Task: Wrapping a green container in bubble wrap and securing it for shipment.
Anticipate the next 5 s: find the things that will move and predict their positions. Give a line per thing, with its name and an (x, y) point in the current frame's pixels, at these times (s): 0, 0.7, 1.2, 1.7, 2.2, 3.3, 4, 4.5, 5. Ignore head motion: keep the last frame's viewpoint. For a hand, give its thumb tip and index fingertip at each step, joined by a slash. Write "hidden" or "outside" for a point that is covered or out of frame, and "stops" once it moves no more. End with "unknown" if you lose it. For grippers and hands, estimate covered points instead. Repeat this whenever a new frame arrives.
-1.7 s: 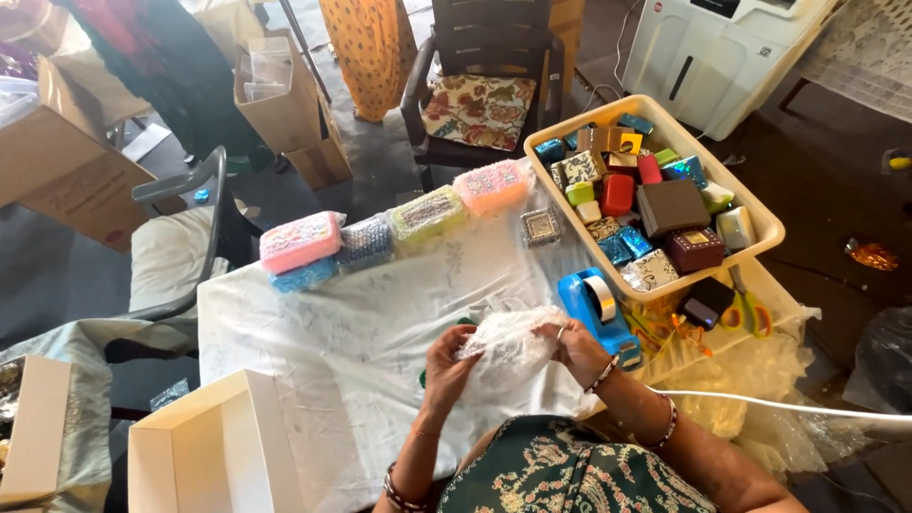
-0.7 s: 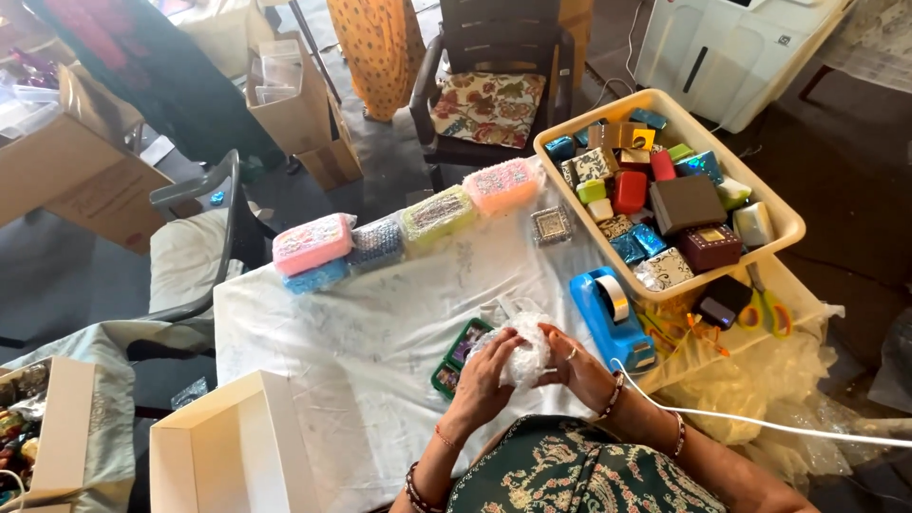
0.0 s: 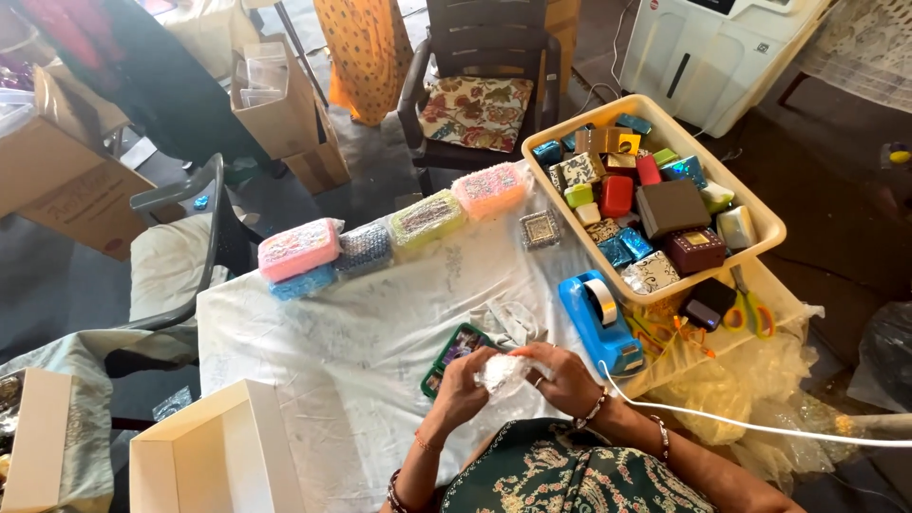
clear bubble wrap piece: (503, 373) (499, 378) (504, 374) (491, 384) (526, 408) (328, 443) (391, 419) (453, 387) (479, 363)
left hand: (498, 380)/(500, 356) (467, 359)/(469, 343) (488, 369)/(485, 347) (481, 362)/(477, 330) (622, 512)/outside (333, 384)/(325, 363) (395, 382)/(396, 352) (447, 344)/(441, 326) (469, 351)/(464, 324)
right hand: (524, 373)/(515, 352) (525, 367)/(524, 348) (516, 379)/(516, 348) (562, 381)/(641, 316) (575, 351)/(640, 361) (438, 411)/(422, 363) (471, 199)/(504, 134) (453, 408)/(438, 336) (500, 338)/(487, 332)

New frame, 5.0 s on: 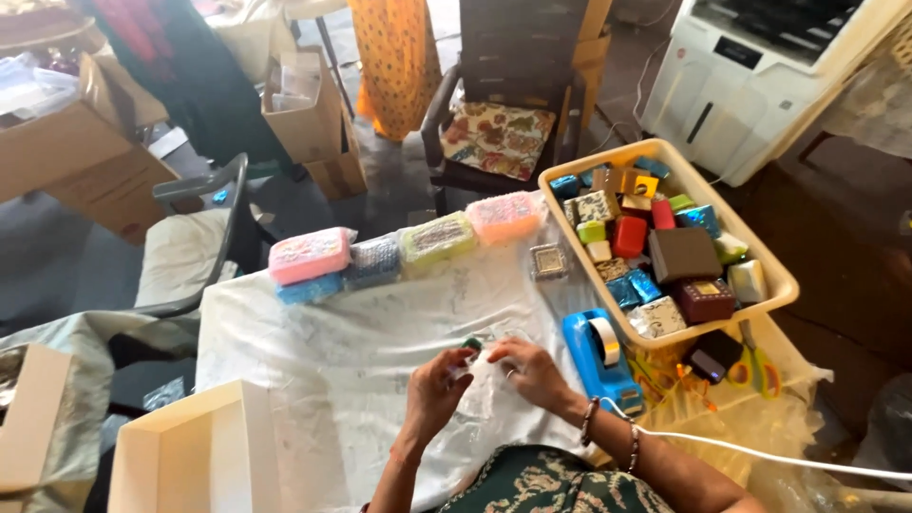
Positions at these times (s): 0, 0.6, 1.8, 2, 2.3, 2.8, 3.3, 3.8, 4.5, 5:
clear bubble wrap piece: (480, 392) (471, 411) (454, 410) (463, 411) (464, 408) (461, 378) (478, 366) (462, 371) (466, 371) (446, 403)
left hand: (471, 378)/(469, 350) (473, 388)/(470, 369) (452, 377)/(452, 369) (456, 376)/(457, 370) (453, 374)/(454, 365) (442, 368)/(434, 357) (451, 366)/(441, 349) (449, 338)/(444, 331) (430, 361)/(427, 343) (445, 365)/(433, 343)
right hand: (503, 367)/(491, 360) (491, 385)/(480, 372) (534, 370)/(547, 366) (531, 387)/(559, 328) (474, 410)/(476, 347) (481, 369)/(467, 348) (512, 303)/(503, 312) (470, 347)/(471, 308) (511, 316)/(514, 310) (467, 395)/(467, 333)

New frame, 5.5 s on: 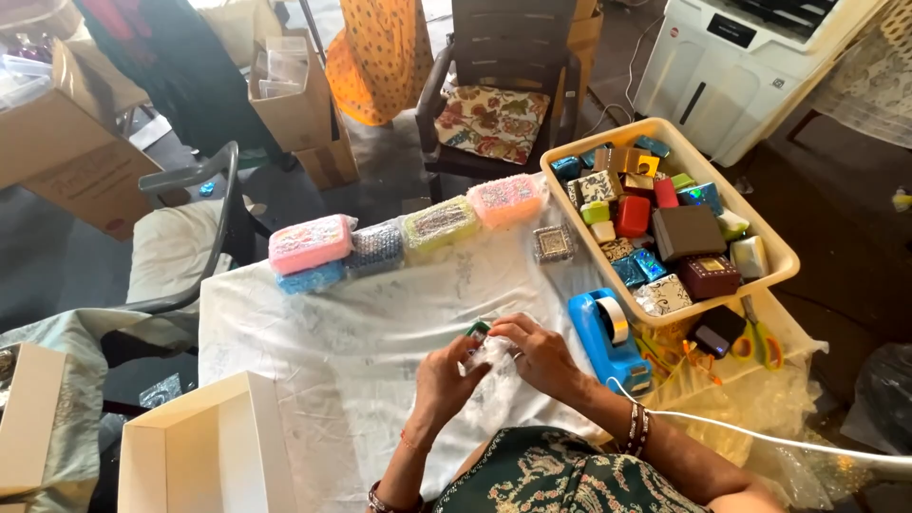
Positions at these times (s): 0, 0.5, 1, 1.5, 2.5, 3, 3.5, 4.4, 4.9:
clear bubble wrap piece: (494, 373) (480, 378) (472, 391) (477, 387) (474, 375) (489, 369) (485, 386) (493, 355) (507, 345)
left hand: (490, 366)/(478, 346) (469, 357)/(458, 361) (468, 362)/(455, 366) (459, 348)/(453, 350) (438, 291)/(434, 304) (470, 327)/(457, 321) (477, 328)/(472, 348) (472, 317)/(461, 337) (480, 334)/(477, 329)
right hand: (521, 350)/(494, 331) (493, 387)/(480, 328) (554, 313)/(609, 292) (486, 355)/(476, 334) (491, 348)/(484, 309) (511, 326)/(493, 311) (500, 321)/(497, 316) (506, 304)/(501, 287) (509, 298)/(502, 291)

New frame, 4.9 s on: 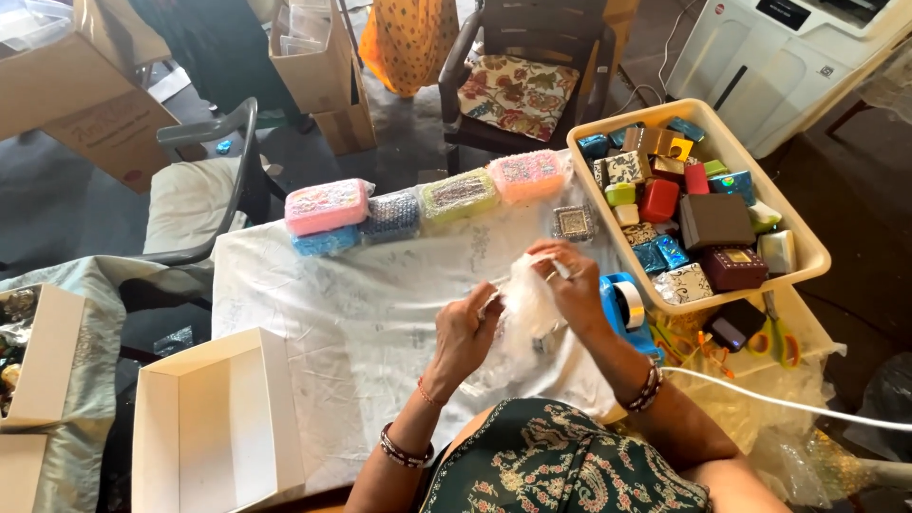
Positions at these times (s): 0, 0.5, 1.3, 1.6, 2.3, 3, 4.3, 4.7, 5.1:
clear bubble wrap piece: (524, 316) (532, 316) (478, 344) (466, 364) (495, 363) (514, 346) (529, 322) (525, 322) (512, 318)
left hand: (499, 303)/(496, 298) (511, 313)/(500, 309) (444, 311)/(443, 315) (450, 333)/(447, 324) (490, 336)/(485, 328) (508, 324)/(507, 329) (478, 343)/(487, 336) (507, 298)/(492, 263) (494, 294)/(490, 285)
right hand: (530, 269)/(523, 262) (565, 278)/(560, 266) (528, 311)/(514, 294) (479, 353)/(471, 330) (506, 334)/(496, 317) (521, 305)/(507, 297) (549, 264)/(543, 262) (545, 258)/(538, 254) (526, 297)/(539, 278)

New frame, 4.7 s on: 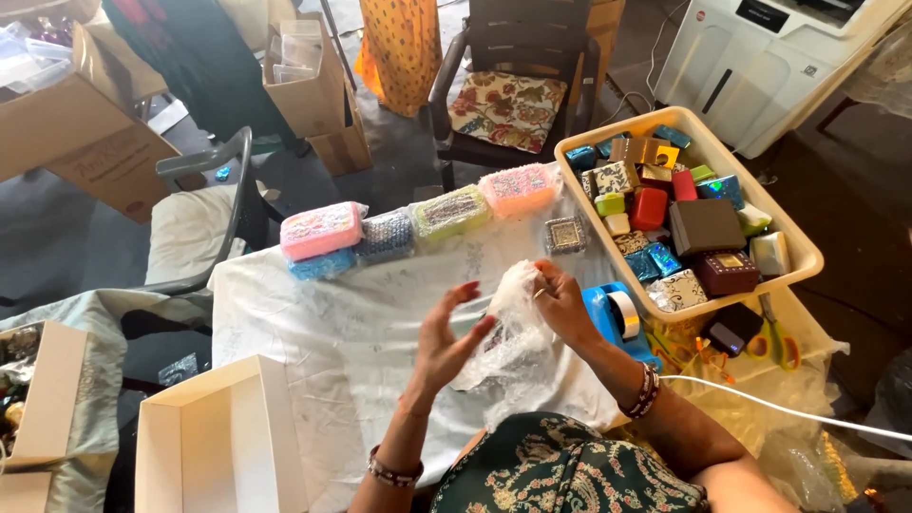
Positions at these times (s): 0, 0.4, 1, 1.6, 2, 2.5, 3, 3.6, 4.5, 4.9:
clear bubble wrap piece: (513, 342) (498, 340) (503, 357) (509, 352) (524, 327) (487, 327) (506, 346) (504, 344) (501, 340) (509, 354)
left hand: (492, 321)/(476, 286) (480, 316)/(476, 307) (501, 331)/(495, 321) (504, 332)/(492, 331) (504, 331)/(494, 329) (447, 300)/(451, 302) (502, 340)/(498, 300) (474, 317)/(469, 302) (503, 327)/(489, 333) (504, 333)/(488, 322)
right hand: (530, 277)/(523, 273) (510, 320)/(521, 300) (514, 315)/(509, 305) (518, 304)/(513, 307) (533, 284)/(522, 282) (522, 302)/(516, 278) (542, 286)/(536, 273) (508, 315)/(505, 296) (503, 273)/(506, 280) (510, 276)/(505, 292)

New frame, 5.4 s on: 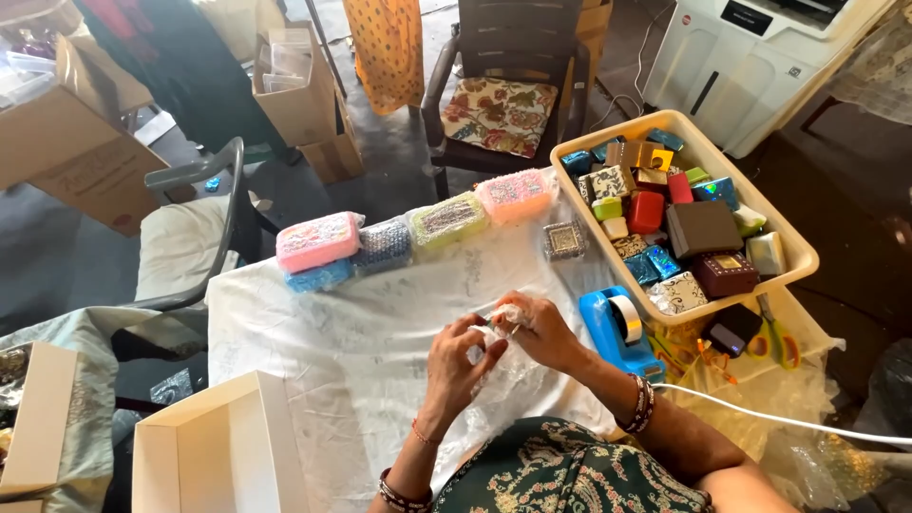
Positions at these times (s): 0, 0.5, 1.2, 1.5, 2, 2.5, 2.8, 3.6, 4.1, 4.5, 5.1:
clear bubble wrap piece: (502, 370) (501, 368) (506, 368) (504, 377) (494, 349) (511, 358) (504, 360) (491, 375) (484, 379) (498, 388) (506, 373)
left hand: (503, 346)/(484, 355) (496, 343)/(482, 345) (496, 346)/(484, 355) (483, 350)/(476, 326) (452, 328)/(448, 323) (503, 344)/(490, 334) (487, 339)/(484, 329) (474, 328)/(476, 337) (460, 321)/(474, 331) (486, 344)/(495, 353) (492, 340)/(487, 356)
right hand: (499, 324)/(498, 316) (493, 329)/(491, 321) (492, 316)/(496, 323) (496, 321)/(499, 322) (523, 331)/(514, 304) (522, 306)/(518, 297) (525, 323)/(514, 312) (505, 339)/(502, 326) (517, 339)/(495, 326) (506, 323)/(504, 318) (516, 301)/(517, 301)

